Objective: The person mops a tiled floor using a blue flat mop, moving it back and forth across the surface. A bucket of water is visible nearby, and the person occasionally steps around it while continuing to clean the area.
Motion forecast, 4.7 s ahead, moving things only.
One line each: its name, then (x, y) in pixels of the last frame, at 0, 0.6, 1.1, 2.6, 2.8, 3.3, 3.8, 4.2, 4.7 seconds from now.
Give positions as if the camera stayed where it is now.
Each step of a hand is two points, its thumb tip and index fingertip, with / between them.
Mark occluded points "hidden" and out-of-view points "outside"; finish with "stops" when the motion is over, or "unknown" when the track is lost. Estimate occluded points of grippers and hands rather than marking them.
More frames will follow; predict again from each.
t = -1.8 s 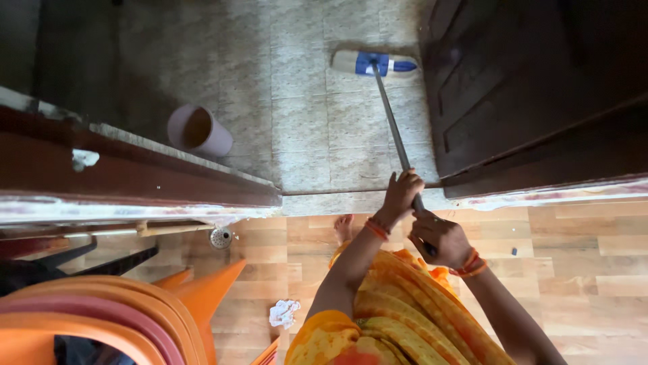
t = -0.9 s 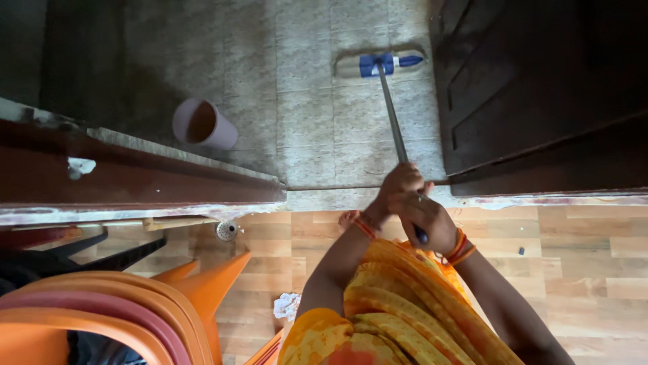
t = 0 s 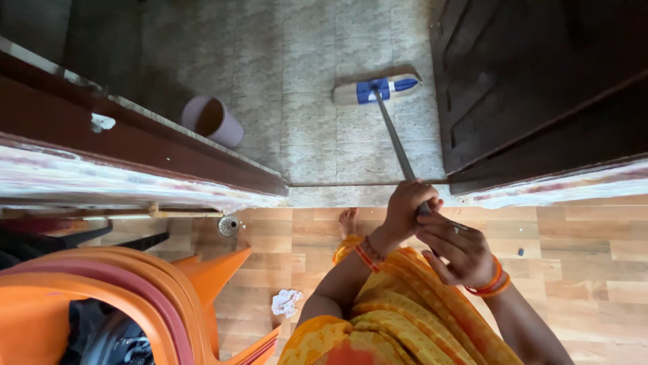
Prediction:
blue flat mop with grey handle: (394, 137) (390, 125) (370, 78) (366, 105) (371, 90) (378, 110) (390, 146) (372, 108) (351, 86)
left hand: (441, 205)/(431, 206) (446, 193)/(437, 193) (391, 149)/(390, 142) (409, 171)/(402, 165) (393, 138)/(387, 129) (416, 170)/(409, 163) (464, 217)/(463, 207) (427, 164)/(426, 154) (372, 147)/(378, 137)
right hand: (424, 247)/(422, 234) (431, 236)/(419, 225) (376, 173)/(376, 158) (390, 181)/(377, 172) (377, 164)/(376, 146) (396, 197)/(397, 180) (436, 262)/(434, 244) (410, 176)/(394, 171) (380, 190)/(377, 166)

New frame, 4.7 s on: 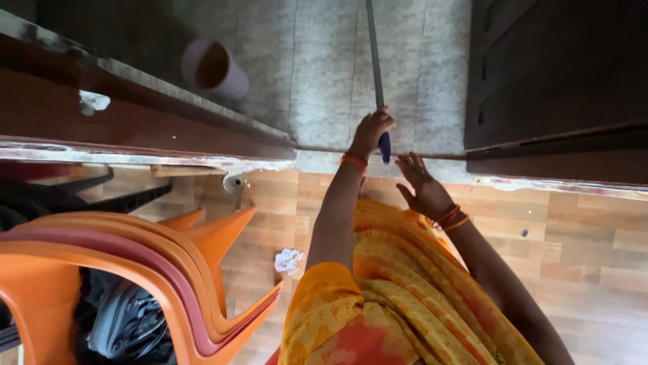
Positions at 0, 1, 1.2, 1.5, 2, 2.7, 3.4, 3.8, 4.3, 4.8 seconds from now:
blue flat mop with grey handle: (376, 63) (378, 117) (352, 60) (331, 7) (332, 56) (356, 78) (327, 213) (361, 127) (379, 64) (386, 194)
left hand: (389, 131)/(397, 121) (435, 178)/(435, 168) (375, 132)/(366, 105) (339, 102)/(329, 82) (359, 142)/(362, 126) (374, 181)/(377, 178) (296, 355)/(300, 361) (358, 237)/(368, 231) (386, 176)/(399, 165) (386, 349)/(406, 352)
right hand: (398, 186)/(398, 160) (421, 225)/(406, 219) (363, 152)/(364, 145) (354, 102)/(352, 90) (337, 149)/(336, 145) (348, 141)/(355, 139) (311, 256)/(316, 250) (345, 175)/(354, 172) (367, 130)/(369, 127) (355, 245)/(369, 244)

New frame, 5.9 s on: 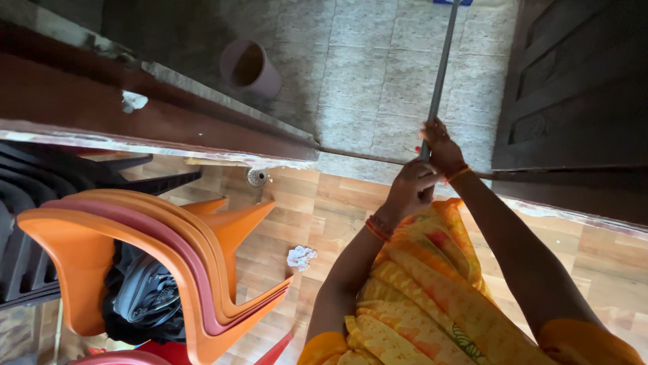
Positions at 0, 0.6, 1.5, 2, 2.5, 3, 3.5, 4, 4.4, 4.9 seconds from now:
blue flat mop with grey handle: (442, 69) (413, 178) (442, 52) (416, 155) (408, 177) (436, 65) (423, 117) (395, 198) (421, 105) (432, 69)
left hand: (429, 183)/(442, 176) (403, 310)/(417, 310) (432, 155)/(441, 150) (387, 268)/(401, 267) (393, 300)/(403, 303) (437, 166)/(444, 163) (418, 230)/(424, 229) (392, 345)/(406, 344) (427, 214)/(441, 203) (429, 177)/(436, 180)
right hand: (418, 151)/(421, 135) (369, 262)/(380, 254) (422, 154)/(419, 129) (383, 241)/(379, 220) (374, 261)/(374, 244) (418, 141)/(417, 128) (405, 199)/(401, 185) (366, 286)/(369, 271) (397, 171)/(400, 170) (416, 168)/(415, 140)

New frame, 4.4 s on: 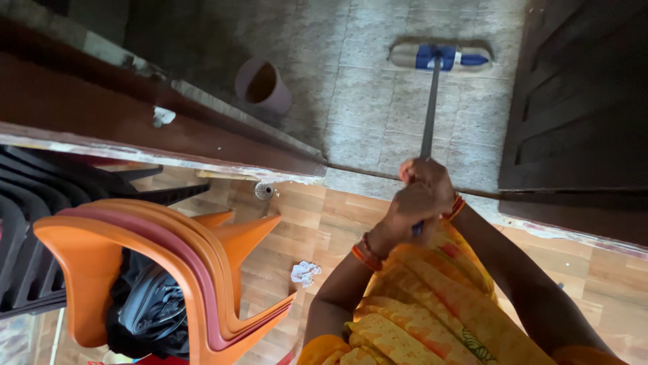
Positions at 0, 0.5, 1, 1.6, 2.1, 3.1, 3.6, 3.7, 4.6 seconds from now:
blue flat mop with grey handle: (430, 117) (440, 84) (395, 196) (417, 135) (441, 82) (413, 192) (451, 84) (449, 82) (384, 86)
left hand: (434, 219)/(448, 208) (435, 186)/(442, 189) (375, 310)/(391, 314) (421, 249)/(430, 238) (437, 189)/(446, 187) (419, 332)/(433, 335) (463, 183)/(474, 182) (457, 179)/(470, 178) (363, 160)/(370, 151)
right hand: (405, 179)/(408, 178) (422, 178)/(422, 151) (372, 275)/(372, 262) (391, 213)/(398, 211) (425, 170)/(420, 157) (376, 275)/(385, 265) (438, 155)/(438, 149) (438, 157)/(437, 148) (379, 164)/(363, 137)

